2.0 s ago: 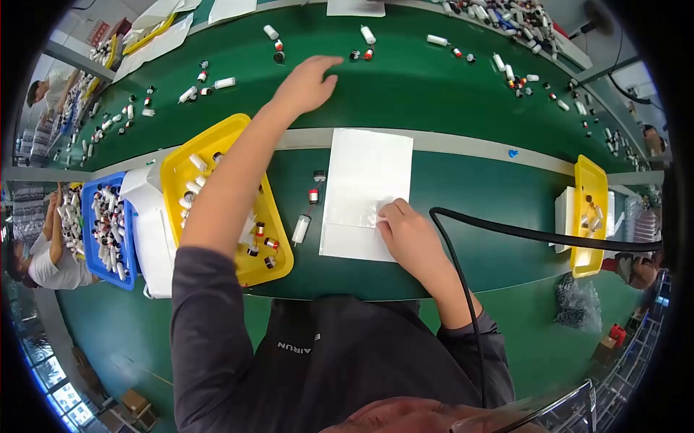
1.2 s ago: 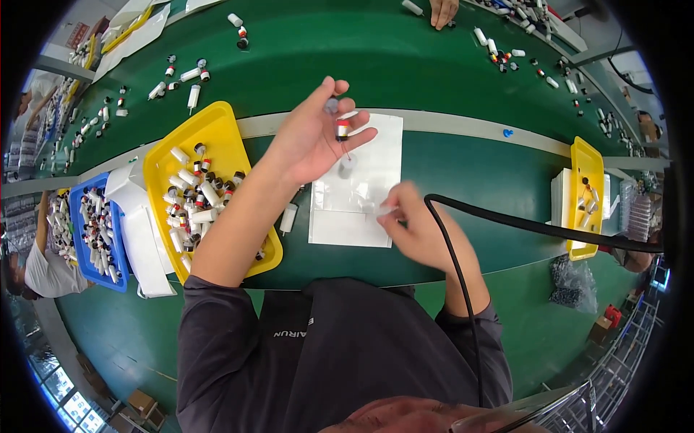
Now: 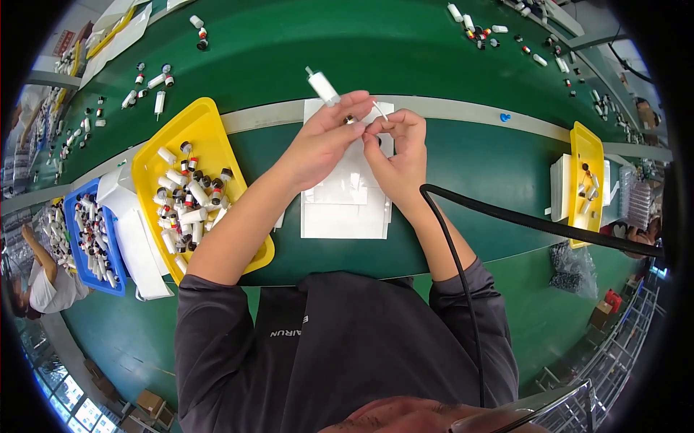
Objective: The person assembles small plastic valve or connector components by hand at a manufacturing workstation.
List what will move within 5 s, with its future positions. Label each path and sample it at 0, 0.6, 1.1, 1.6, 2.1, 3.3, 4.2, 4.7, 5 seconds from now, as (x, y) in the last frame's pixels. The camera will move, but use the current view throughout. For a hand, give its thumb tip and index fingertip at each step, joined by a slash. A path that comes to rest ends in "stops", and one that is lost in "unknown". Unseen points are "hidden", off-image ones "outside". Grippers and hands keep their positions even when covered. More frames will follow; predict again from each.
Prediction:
white cylinder assembly with red-black valve: (348, 118) (349, 111) (358, 128) (358, 119) (362, 114) (225, 32) stops
white cylinder assembly with red-black valve: hidden hidden hidden hidden hidden (343, 108) (375, 105) (384, 98) (381, 98)
small white adhesive label: (381, 111) (371, 117) (371, 134) (367, 124) (366, 119) hidden hidden hidden hidden
left hand: (354, 116)/(365, 95) (358, 121)/(363, 104) (372, 142)/(379, 124) (365, 133)/(373, 116) (363, 125)/(367, 108) (328, 76)/(359, 94) (344, 75)/(367, 92) (377, 106)/(382, 92) (380, 107)/(383, 93)
right hand: (365, 139)/(388, 116) (363, 136)/(380, 123) (380, 130)/(376, 134) (374, 123)/(373, 123) (380, 125)/(377, 113) (390, 189)/(388, 175) (371, 129)/(394, 98) (391, 117)/(408, 97) (390, 116)/(399, 98)

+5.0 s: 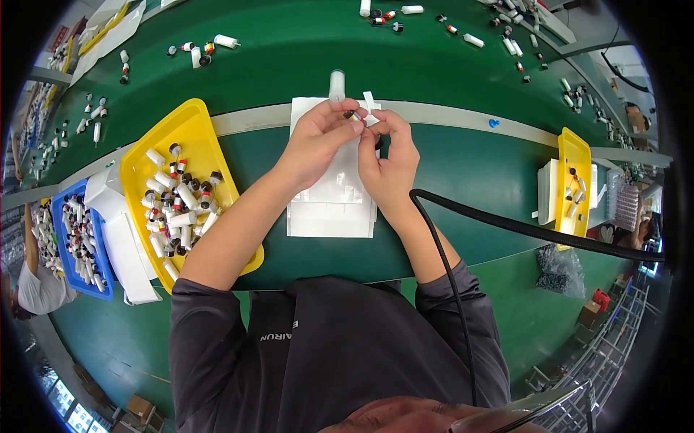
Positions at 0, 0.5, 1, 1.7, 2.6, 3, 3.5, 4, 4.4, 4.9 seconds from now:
white cylinder assembly with red-black valve: (354, 117) (346, 125) (351, 127) (353, 127) (245, 52) (255, 51) (276, 48) stops
white cylinder assembly with red-black valve: hidden hidden hidden hidden (321, 19) (321, 19) (352, 33) (390, 126) (405, 117) (398, 132)
small white adhesive label: (369, 102) (360, 131) (359, 134) (365, 128) hidden hidden hidden hidden hidden hidden
small white adhesive label: hidden hidden hidden hidden hidden hidden (382, 197) (404, 102) (428, 101) (412, 122)
left hand: (355, 122)/(359, 107) (360, 134)/(366, 115) (362, 141)/(372, 122) (361, 132)/(374, 125) (243, 45)/(247, 39) (281, 34)/(280, 10) (348, 39)/(351, 39) (379, 110)/(379, 133) (399, 128)/(407, 128) (385, 121)/(400, 110)
right hand: (367, 132)/(376, 113) (367, 134)/(368, 133) (369, 131)/(368, 136) (370, 126)/(370, 126) (375, 198)/(373, 182) (378, 194)/(379, 183) (386, 199)/(389, 194) (386, 139)/(408, 110) (409, 130)/(430, 110) (393, 144)/(419, 128)

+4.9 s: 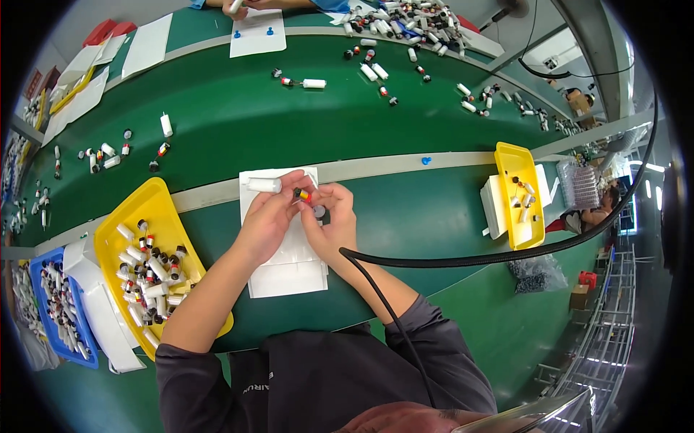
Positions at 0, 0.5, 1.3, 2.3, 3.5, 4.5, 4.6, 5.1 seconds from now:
white cylinder assembly with red-black valve: (303, 195) (297, 190) (298, 185) (309, 185) (229, 135) stops
white cylinder assembly with red-black valve: (383, 92) (383, 92) (383, 92) (383, 92) (383, 92) (307, 162) (323, 163) (343, 233)
small white adhesive label: (316, 182) (325, 172) (316, 178) (312, 190) hidden hidden hidden hidden
left hand: (286, 188)/(302, 173) (299, 188)/(304, 170) (304, 190)/(306, 173) (313, 197)/(317, 178) (297, 98)/(310, 83) (290, 157)/(307, 149) (301, 162)/(321, 151) (352, 206)/(353, 187)
right hand: (302, 207)/(322, 187) (312, 199)/(331, 178) (313, 202)/(325, 179) (319, 185)/(320, 187) (287, 275)/(287, 266) (343, 240)/(347, 225) (340, 200)/(359, 174) (363, 188)/(389, 160)

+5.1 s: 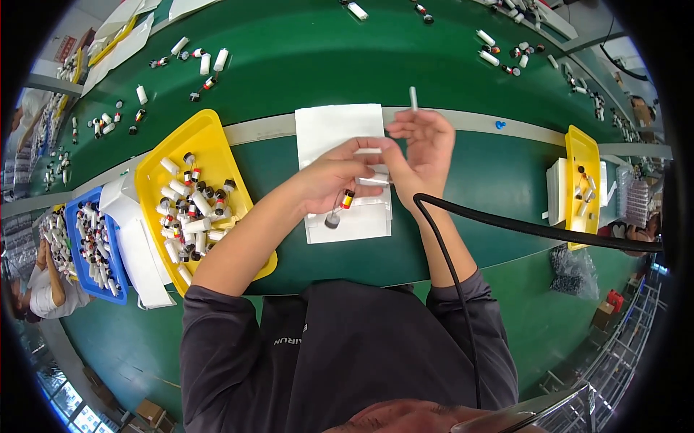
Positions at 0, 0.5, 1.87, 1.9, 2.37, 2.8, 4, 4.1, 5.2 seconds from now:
white cylinder assembly with red-black valve: (348, 197) (378, 141) (373, 129) (372, 129) (370, 132) (375, 134) (286, 64) (278, 59) (278, 59)
white cylinder assembly with red-black valve: (421, 10) (421, 10) (421, 10) (421, 10) (421, 10) (421, 10) (421, 10) (421, 10) (414, 39)
small white adhesive label: (413, 99) (401, 120) (387, 127) (387, 127) (379, 137) (377, 139) hidden hidden hidden
left hand: (373, 163)/(380, 141) (332, 115)/(332, 86) (370, 131)/(380, 118) (371, 133)/(381, 119) (377, 146)/(385, 125) (380, 150)/(387, 128) (312, 54)/(316, 37) (340, 36)/(351, 19) (380, 35)/(377, 39)
right hand: (385, 145)/(419, 117) (377, 149)/(403, 127) (381, 146)/(398, 132) (381, 147)/(397, 133) (391, 137)/(387, 140) (388, 136)/(384, 138) (343, 222)/(345, 217) (346, 221)/(346, 214) (386, 210)/(394, 190)

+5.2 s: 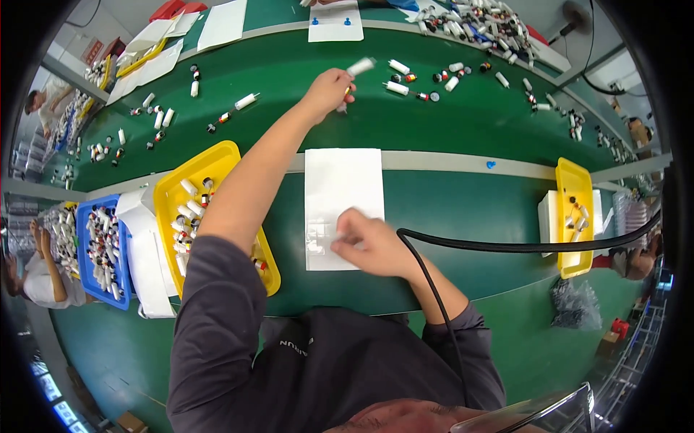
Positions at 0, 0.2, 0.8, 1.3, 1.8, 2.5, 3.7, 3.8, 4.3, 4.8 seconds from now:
white cylinder assembly with red-black valve: (347, 90) (371, 138) (393, 182) (382, 175) (380, 173) (378, 166) (371, 169) (370, 169) (371, 159) (372, 165)
small white adhesive label: hidden (393, 160) (396, 160) (389, 168) (395, 167) (382, 171) (368, 173) (367, 173) (364, 160) (366, 167)
left hand: (348, 80)/(347, 83) (347, 117)/(363, 121) (380, 182)/(394, 171) (370, 164)/(379, 156) (377, 177)/(381, 159) (377, 178)/(380, 159) (369, 181)/(375, 162) (368, 178)/(374, 162) (357, 163)/(362, 149) (357, 169)/(365, 155)
right hand: (338, 245)/(347, 227) (365, 195)/(396, 169) (395, 181)/(397, 163) (375, 191)/(398, 169) (385, 184)/(401, 169) (382, 188)/(392, 174) (376, 173)/(375, 173) (375, 174)/(373, 172) (377, 175)/(379, 168) (374, 181)/(376, 179)

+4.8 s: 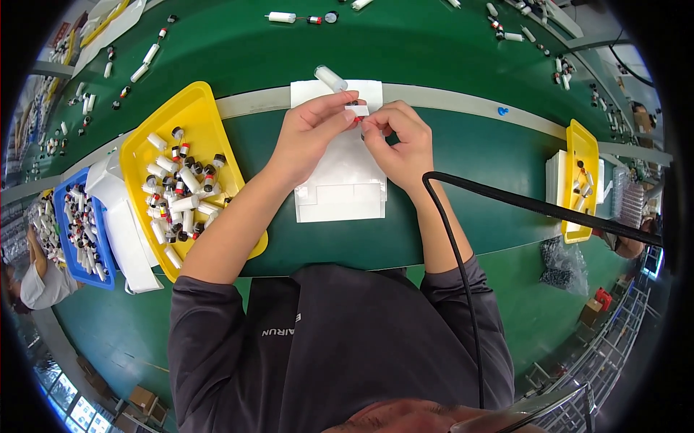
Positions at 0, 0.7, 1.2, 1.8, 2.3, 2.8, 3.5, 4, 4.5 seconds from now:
white cylinder assembly with red-black valve: (359, 110) (359, 111) (355, 114) (188, 45) (170, 66) stops
white cylinder assembly with red-black valve: (313, 19) (313, 19) (313, 19) (313, 19) (240, 25) (332, 115) (323, 124) (321, 122) (317, 122)
white label backing sheet: (339, 155) (339, 155) (339, 155) (326, 150) (355, 132) stops
left hand: (346, 113)/(356, 96) (350, 114)/(358, 98) (358, 122)/(365, 106) (212, 36)/(197, 26) (246, 17)/(234, 16) (311, 70)/(334, 78) (310, 89)/(333, 94) (308, 92)/(327, 87) (305, 89)/(326, 93)
right hand: (367, 127)/(370, 125) (367, 132)/(371, 130) (370, 110)/(378, 122) (320, 183)/(316, 146) (341, 181)/(336, 165) (343, 182)/(344, 170) (347, 185)/(346, 176) (342, 181)/(336, 171) (334, 174)/(332, 156)

